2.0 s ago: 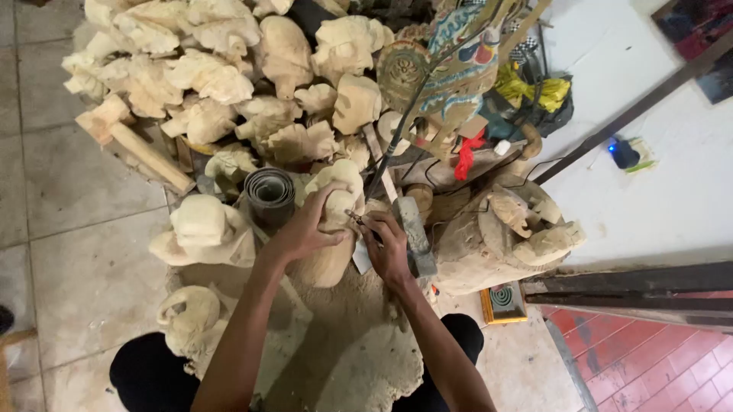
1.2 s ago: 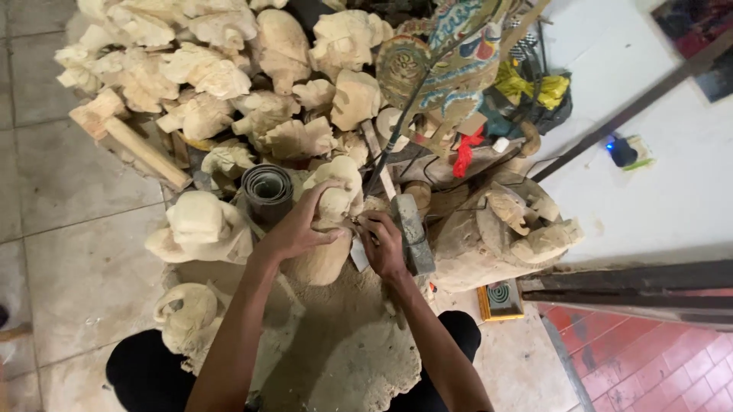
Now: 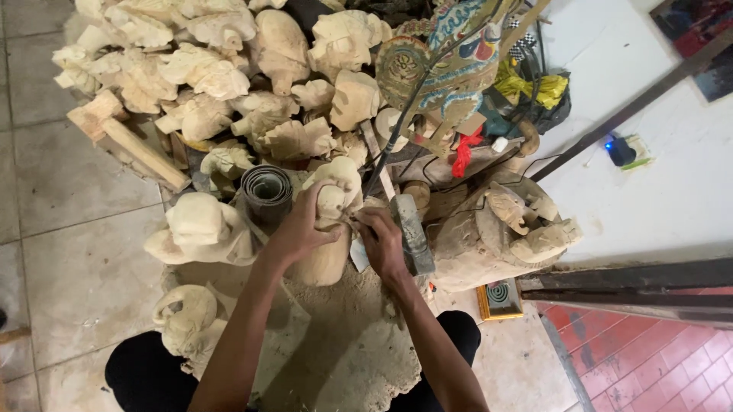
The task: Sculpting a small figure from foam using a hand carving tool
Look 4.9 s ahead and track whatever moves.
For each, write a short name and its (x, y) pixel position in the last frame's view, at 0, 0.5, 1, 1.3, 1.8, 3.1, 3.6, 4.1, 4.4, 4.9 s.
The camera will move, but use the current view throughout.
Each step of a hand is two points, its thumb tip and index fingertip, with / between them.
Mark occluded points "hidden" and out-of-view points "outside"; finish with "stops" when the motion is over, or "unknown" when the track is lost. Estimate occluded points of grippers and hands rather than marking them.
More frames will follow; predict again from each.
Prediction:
pale carved figure with rounded top: (325, 236) (332, 238) (338, 240) (340, 239) (343, 237) (342, 239) stops
left hand: (346, 235)/(331, 181) (348, 227)/(324, 181) (354, 227)/(332, 182) (356, 227)/(332, 183) (366, 228)/(343, 182) (358, 232)/(335, 185) stops

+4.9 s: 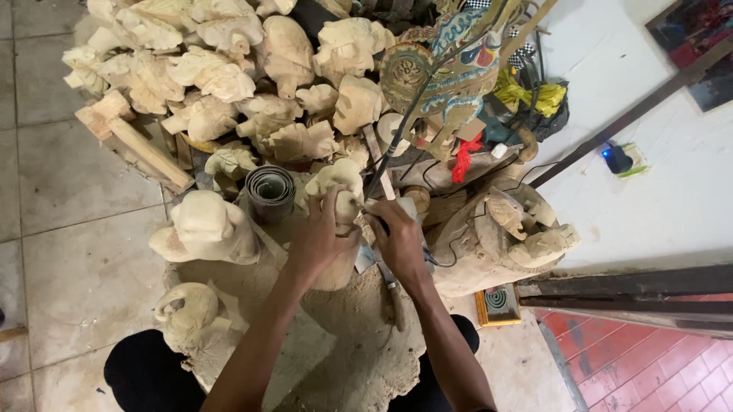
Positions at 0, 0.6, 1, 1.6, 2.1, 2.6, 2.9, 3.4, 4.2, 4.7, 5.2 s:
pale carved figure with rounded top: (339, 240) (331, 237) (328, 239) stops
corded rotary carving tool: (380, 223) (372, 230) (374, 229) (366, 232) (371, 225) (372, 225) (371, 228) (368, 233) (376, 228) (374, 227) (368, 228)
left hand: (359, 233)/(341, 186) (352, 236)/(333, 184) (346, 236)/(334, 181) (345, 232)/(338, 179) (342, 240)/(335, 185) (342, 241)/(337, 184) (342, 240)/(335, 185) (340, 238)/(334, 182) (349, 234)/(344, 186) (338, 224)/(337, 192) (336, 225)/(335, 193)
right hand: (365, 216)/(366, 211) (358, 225)/(359, 220) (363, 219)/(363, 212) (351, 225)/(350, 221) (361, 215)/(362, 211) (360, 217)/(361, 210) (359, 218)/(360, 209) (355, 225)/(354, 218) (367, 220)/(366, 215) (361, 221)/(363, 214) (356, 220)/(357, 216)

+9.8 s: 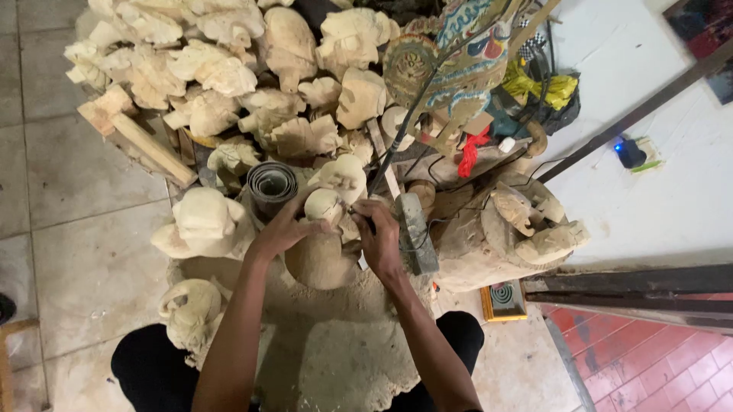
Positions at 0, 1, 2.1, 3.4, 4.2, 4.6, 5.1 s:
left hand: (333, 225)/(328, 187) (328, 223)/(327, 185) (355, 216)/(341, 180) (333, 211)/(334, 187) (339, 215)/(341, 189) (349, 218)/(339, 189) (350, 217)/(341, 190)

